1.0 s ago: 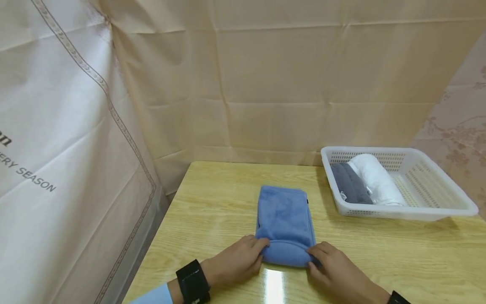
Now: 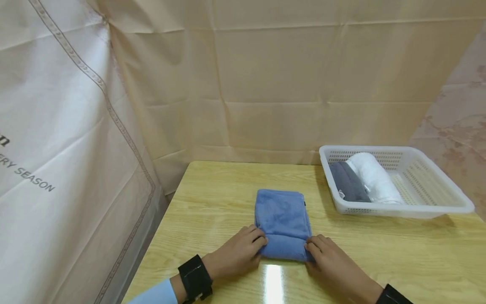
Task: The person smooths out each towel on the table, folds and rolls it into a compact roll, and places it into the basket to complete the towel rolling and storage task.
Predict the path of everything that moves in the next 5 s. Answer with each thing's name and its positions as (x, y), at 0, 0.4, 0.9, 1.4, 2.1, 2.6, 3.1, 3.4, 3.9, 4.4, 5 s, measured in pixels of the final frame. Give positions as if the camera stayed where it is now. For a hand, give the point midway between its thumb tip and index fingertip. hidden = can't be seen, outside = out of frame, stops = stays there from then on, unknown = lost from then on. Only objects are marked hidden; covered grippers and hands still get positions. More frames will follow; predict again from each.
blue towel: (283, 226) (281, 229) (279, 227) (279, 227) (281, 230) (280, 229) (283, 235) (281, 234) (280, 232) (274, 230) (275, 226)
left hand: (266, 248) (266, 238) (265, 244) (264, 240) (264, 232) (264, 238) (265, 227) (264, 224) (269, 235) (266, 231) (266, 230)
right hand: (306, 255) (305, 243) (303, 241) (298, 243) (301, 235) (302, 239) (300, 229) (299, 231) (297, 235) (278, 233) (281, 226)

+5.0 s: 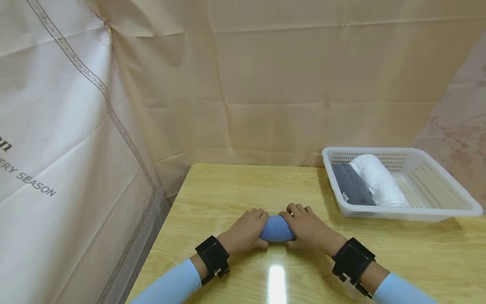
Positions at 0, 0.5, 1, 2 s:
blue towel: (277, 229) (277, 230) (276, 230) (339, 166)
left hand: (269, 233) (269, 232) (268, 232) (351, 208)
right hand: (283, 229) (287, 234) (286, 233) (351, 167)

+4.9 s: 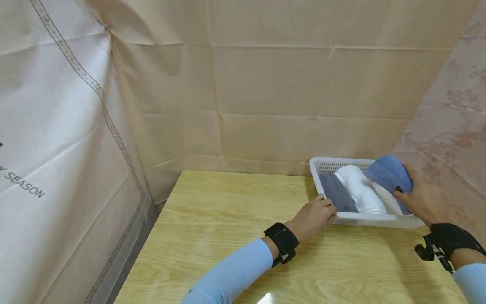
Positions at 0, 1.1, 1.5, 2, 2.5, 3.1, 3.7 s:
right hand: (402, 177) (410, 181) (408, 182) (410, 181) (405, 183) (402, 185) (403, 187)

